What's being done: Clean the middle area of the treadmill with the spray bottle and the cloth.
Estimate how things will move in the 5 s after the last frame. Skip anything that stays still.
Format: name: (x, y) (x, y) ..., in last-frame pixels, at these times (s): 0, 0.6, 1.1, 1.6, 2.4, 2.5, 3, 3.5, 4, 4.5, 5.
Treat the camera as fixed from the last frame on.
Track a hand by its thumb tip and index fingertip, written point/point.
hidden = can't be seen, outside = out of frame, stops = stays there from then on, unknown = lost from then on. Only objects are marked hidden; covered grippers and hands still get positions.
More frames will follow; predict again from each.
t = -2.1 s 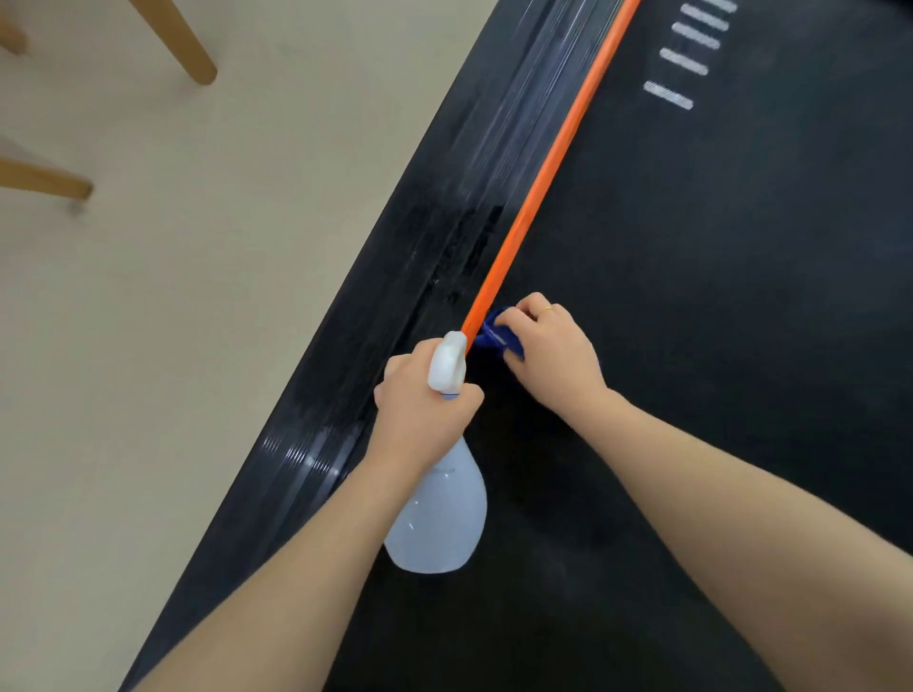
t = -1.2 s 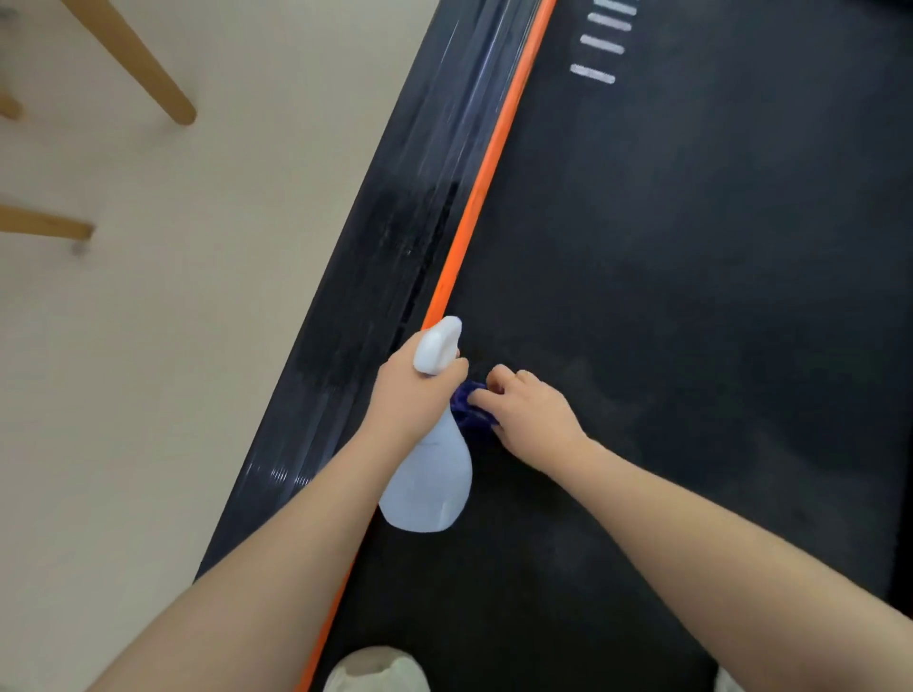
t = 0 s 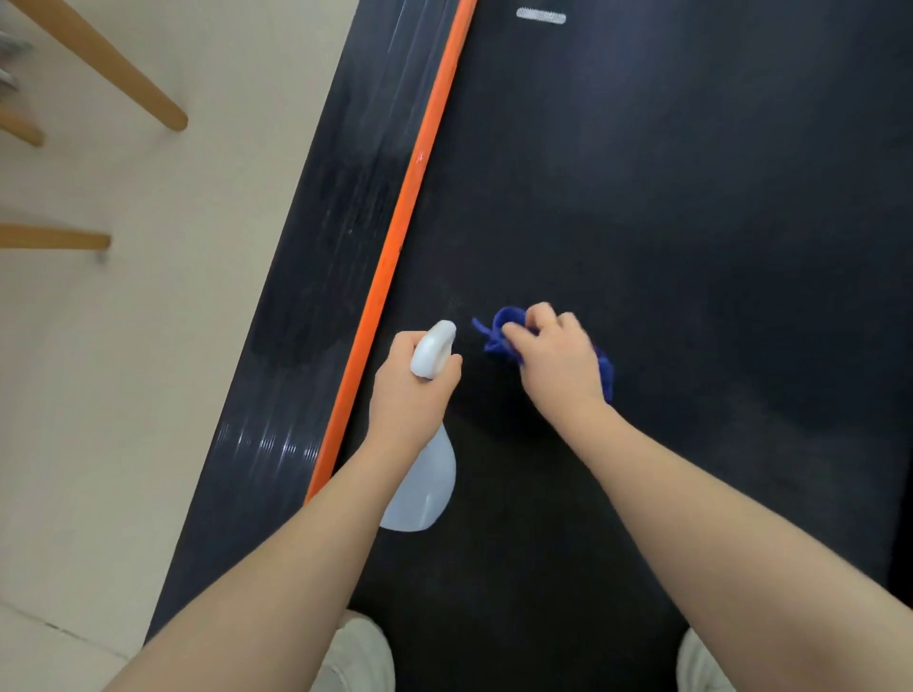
translucent white spray bottle: (429, 457) (425, 456) (438, 449) (506, 452) (532, 427) (538, 423) (562, 427) (554, 423) (567, 467) (669, 536) (668, 445)
dark blue cloth: (518, 340) (500, 378) (509, 412) (550, 383) (589, 378) (620, 334) (644, 333) (643, 328) (799, 390) (888, 444) (678, 396)
left hand: (454, 354)/(440, 344) (437, 350)/(426, 339) (450, 345)/(433, 348) (531, 351)/(510, 332) (578, 337)/(573, 297) (587, 330)/(583, 293) (616, 330)/(616, 286) (597, 330)/(601, 287) (661, 393)/(656, 377) (783, 474)/(772, 475) (705, 349)/(722, 321)
right hand: (531, 359)/(522, 342) (488, 406)/(460, 387) (527, 429)/(495, 417) (584, 380)/(554, 367) (611, 404)/(580, 373) (647, 356)/(620, 327) (660, 354)/(637, 316) (657, 351)/(634, 311) (830, 390)/(805, 358) outside (706, 435)/(682, 386)

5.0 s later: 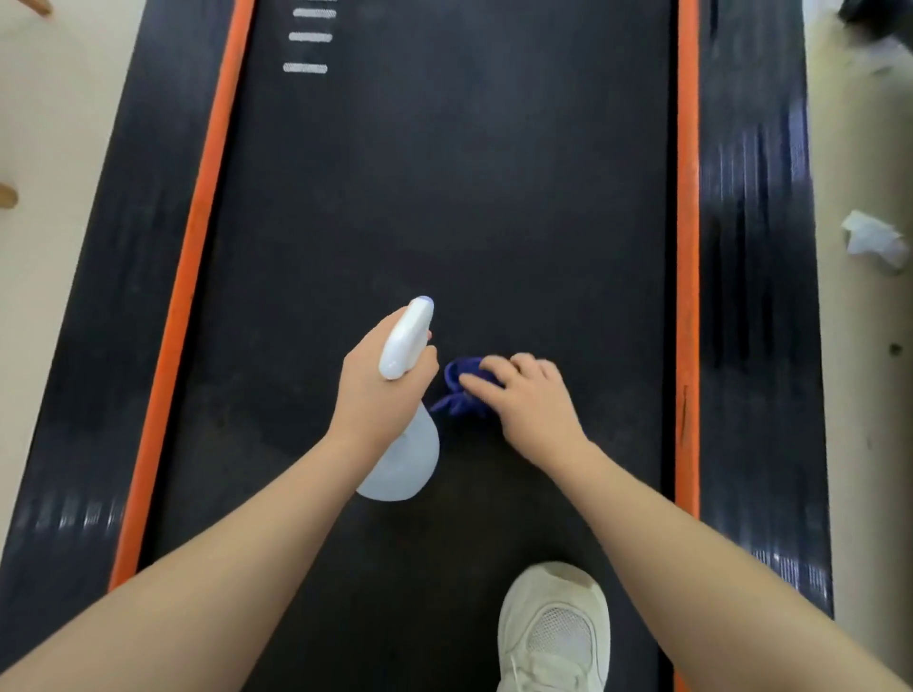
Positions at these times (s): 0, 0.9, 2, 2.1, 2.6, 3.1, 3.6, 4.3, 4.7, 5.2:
translucent white spray bottle: (405, 437) (422, 435) (447, 435) (422, 444) (311, 457) (185, 535) (134, 549) (130, 552) (161, 622) (192, 633)
dark blue cloth: (474, 388) (531, 340) (505, 427) (497, 408) (446, 403) (354, 440) (271, 423) (220, 388) (315, 386) (368, 403)
left hand: (428, 346)/(434, 319) (471, 352)/(478, 322) (478, 368)/(493, 315) (450, 374)/(466, 324) (326, 383)/(334, 338) (186, 453)/(172, 406) (125, 469)/(115, 423) (113, 463)/(96, 426) (180, 508)/(181, 505) (241, 522)/(250, 497)
right hand: (505, 418)/(473, 379) (545, 372)/(526, 335) (512, 444)/(493, 415) (514, 423)/(493, 396) (466, 402)/(440, 399) (389, 465)/(349, 461) (277, 442)/(247, 444) (248, 399)/(229, 391) (288, 364)/(279, 354) (350, 380)/(348, 355)

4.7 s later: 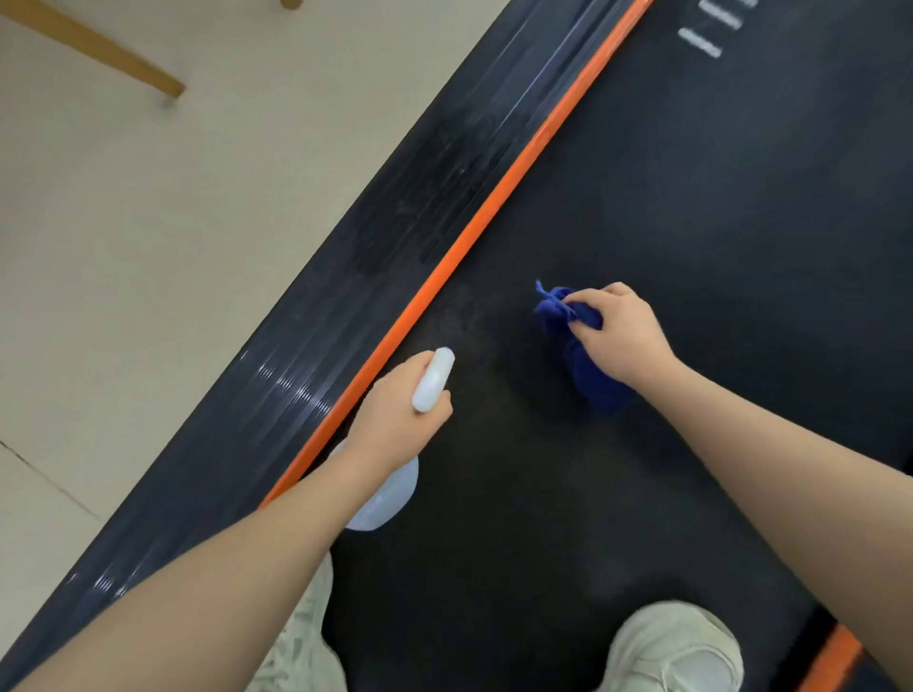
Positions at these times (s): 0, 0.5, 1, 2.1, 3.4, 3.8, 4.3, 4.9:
translucent white spray bottle: (395, 477) (417, 501) (363, 422) (381, 436) (326, 467) (344, 472) (340, 480) (268, 448)
dark blue cloth: (579, 347) (617, 388) (475, 344) (419, 361) (401, 394) (433, 427) (498, 433) (342, 300)
left hand: (441, 390)/(441, 387) (494, 433)/(493, 413) (377, 337)/(379, 318) (391, 354)/(385, 310) (363, 387)/(375, 364) (391, 382)/(392, 371) (383, 388)/(386, 373) (264, 343)/(262, 332)
right hand: (571, 315)/(557, 300) (617, 360)/(619, 336) (453, 385)/(446, 356) (434, 375)/(403, 351) (413, 424)/(387, 386) (447, 466)/(429, 436) (507, 440)/(499, 403) (345, 338)/(333, 298)

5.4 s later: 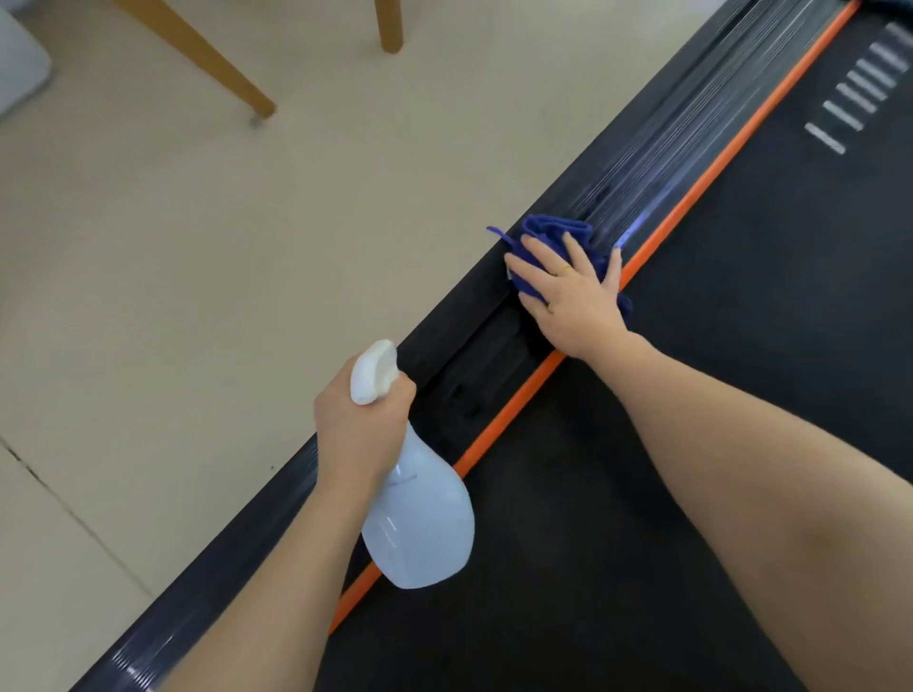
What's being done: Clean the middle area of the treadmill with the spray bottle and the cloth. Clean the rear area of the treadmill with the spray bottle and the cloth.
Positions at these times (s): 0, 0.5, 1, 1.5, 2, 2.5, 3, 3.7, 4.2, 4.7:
translucent white spray bottle: (408, 482) (377, 523) (398, 544) (593, 661) (627, 653) (636, 651) (633, 664) (691, 658) (646, 604) (647, 605)
dark blue cloth: (558, 257) (422, 393) (459, 441) (798, 673) (788, 614) (816, 636) (809, 613) (848, 589) (736, 456) (706, 479)
left hand: (397, 375)/(396, 369) (350, 416)/(348, 415) (402, 433)/(397, 407) (676, 581)/(696, 530) (724, 607)/(727, 528) (724, 593)/(731, 527) (735, 609)/(718, 576) (770, 584)/(748, 510) (686, 510)/(681, 458) (690, 517)/(687, 466)
right hand: (523, 286)/(510, 252) (404, 453)/(383, 421) (459, 490)/(417, 452) (801, 677)/(810, 644) (750, 608)/(758, 566) (811, 643)/(801, 641) (809, 625)/(810, 575) (841, 602)/(865, 548) (717, 489)/(729, 451) (691, 514)/(693, 483)

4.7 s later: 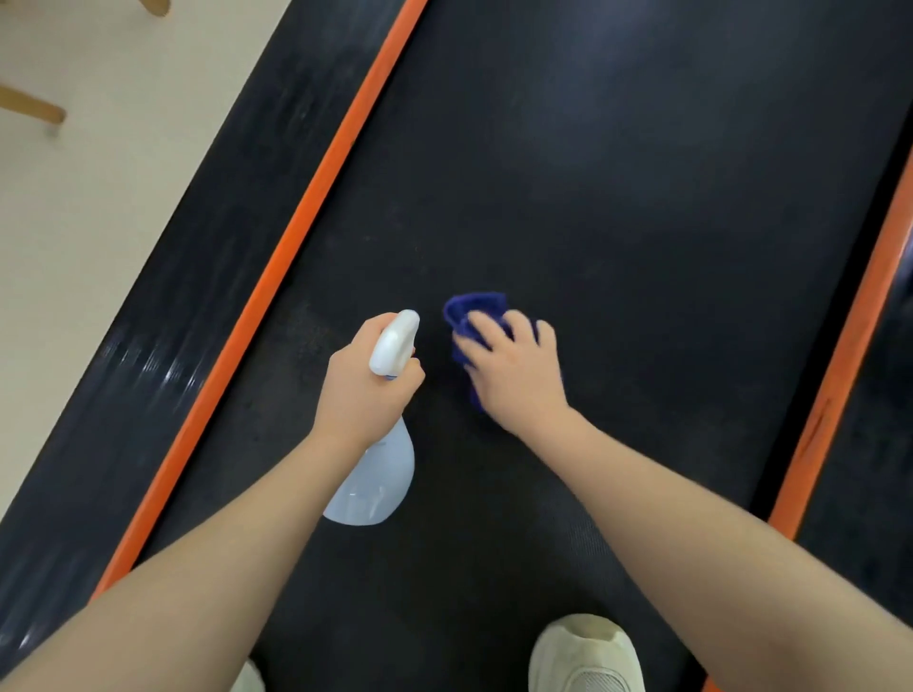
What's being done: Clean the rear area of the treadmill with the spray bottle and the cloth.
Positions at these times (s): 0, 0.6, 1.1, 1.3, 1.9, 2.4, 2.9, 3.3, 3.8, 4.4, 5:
translucent white spray bottle: (378, 449) (389, 503) (418, 520) (452, 509) (531, 499) (594, 518) (587, 497) (564, 505) (556, 499) (572, 528) (578, 539)
dark blue cloth: (478, 331) (518, 407) (656, 392) (605, 470) (725, 415) (738, 465) (704, 502) (681, 461) (675, 465) (717, 425) (691, 482)
left hand: (409, 361)/(405, 316) (446, 424)/(449, 375) (491, 456)/(510, 411) (517, 444)/(545, 394) (637, 458)/(651, 409) (698, 463)/(689, 406) (683, 432)/(663, 377) (639, 438)/(629, 387) (624, 422)/(608, 374) (650, 457)/(637, 393) (658, 466)/(645, 406)
right hand: (472, 367)/(467, 338) (526, 441)/(513, 414) (640, 411)/(640, 381) (609, 510)/(588, 475) (716, 446)/(714, 398) (733, 496)/(721, 453) (713, 533)/(693, 497) (663, 507)/(649, 467) (673, 514)/(660, 461) (696, 489)/(705, 431) (690, 550)/(679, 494)

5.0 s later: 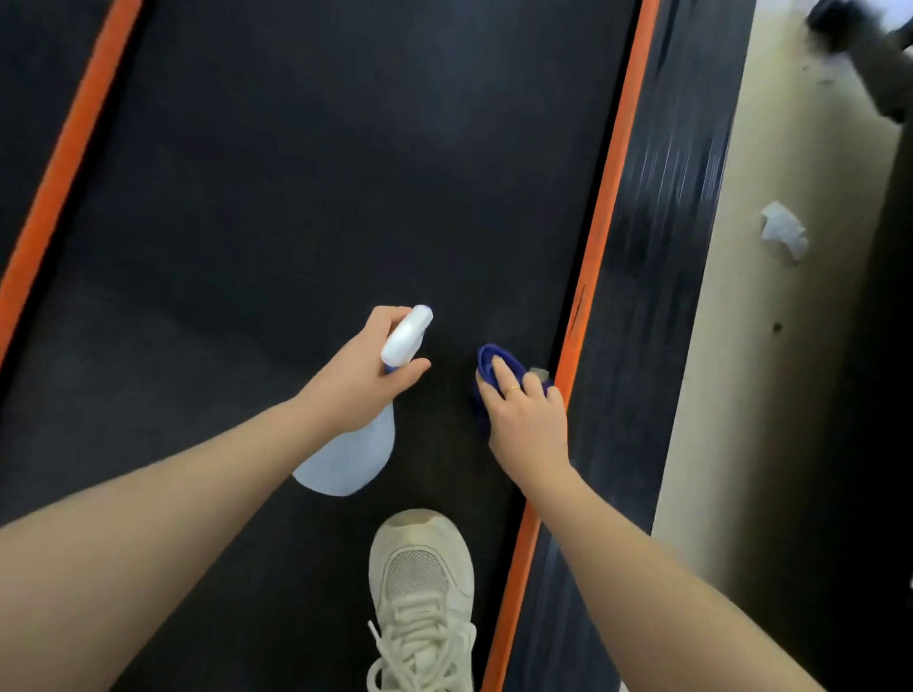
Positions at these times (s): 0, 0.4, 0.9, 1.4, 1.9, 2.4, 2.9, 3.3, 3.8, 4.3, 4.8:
translucent white spray bottle: (362, 434) (359, 433) (307, 439) (316, 438) (266, 426) (66, 512) (54, 501) outside outside outside outside
dark blue cloth: (499, 380) (497, 397) (459, 380) (506, 355) (382, 345) (193, 319) (186, 274) (127, 327) (114, 272) (98, 297) (95, 318)
left hand: (424, 356)/(413, 308) (418, 353)/(403, 307) (338, 349)/(319, 315) (366, 348)/(356, 320) (286, 334)/(267, 309) (111, 401)/(91, 380) (46, 396)/(17, 370) outside outside outside outside
right hand: (505, 437)/(491, 392) (496, 449)/(482, 407) (465, 415)/(441, 377) (518, 385)/(508, 343) (371, 371)/(348, 339) (202, 334)/(189, 298) (186, 285)/(182, 264) (175, 361)/(126, 337) (123, 300)/(109, 263) (87, 298)/(94, 273) (74, 297)/(86, 271)

